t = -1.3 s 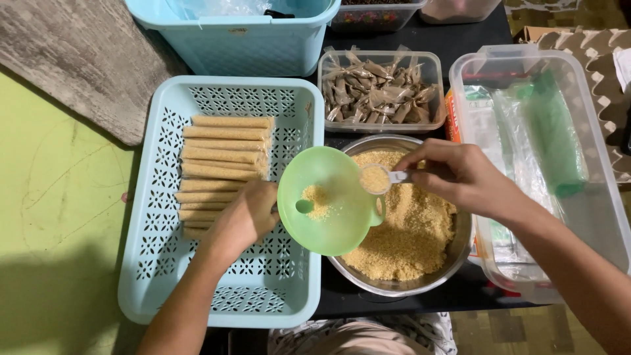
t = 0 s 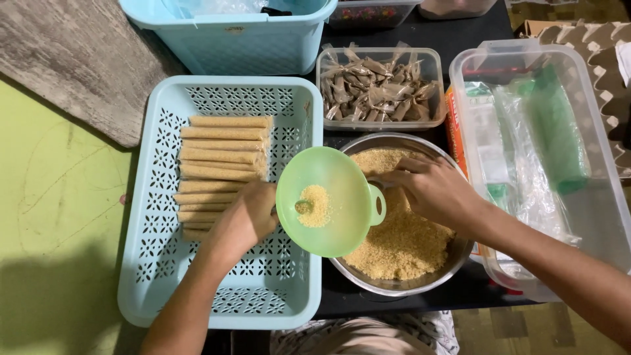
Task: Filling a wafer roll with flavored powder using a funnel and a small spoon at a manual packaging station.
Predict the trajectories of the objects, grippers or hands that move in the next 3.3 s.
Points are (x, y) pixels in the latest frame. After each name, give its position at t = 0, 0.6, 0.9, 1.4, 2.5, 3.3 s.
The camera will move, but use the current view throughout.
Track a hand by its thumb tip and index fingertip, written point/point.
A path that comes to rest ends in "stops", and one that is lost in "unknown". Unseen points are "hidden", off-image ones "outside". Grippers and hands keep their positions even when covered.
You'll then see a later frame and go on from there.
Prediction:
small measuring spoon: (380, 180) (407, 172) (409, 171) (392, 195) (416, 186) (366, 145)
right hand: (402, 185)/(389, 185) (432, 174)/(417, 171) (437, 172)/(418, 166) (399, 196)/(386, 189) (442, 182)/(421, 181) (397, 150)/(385, 142)

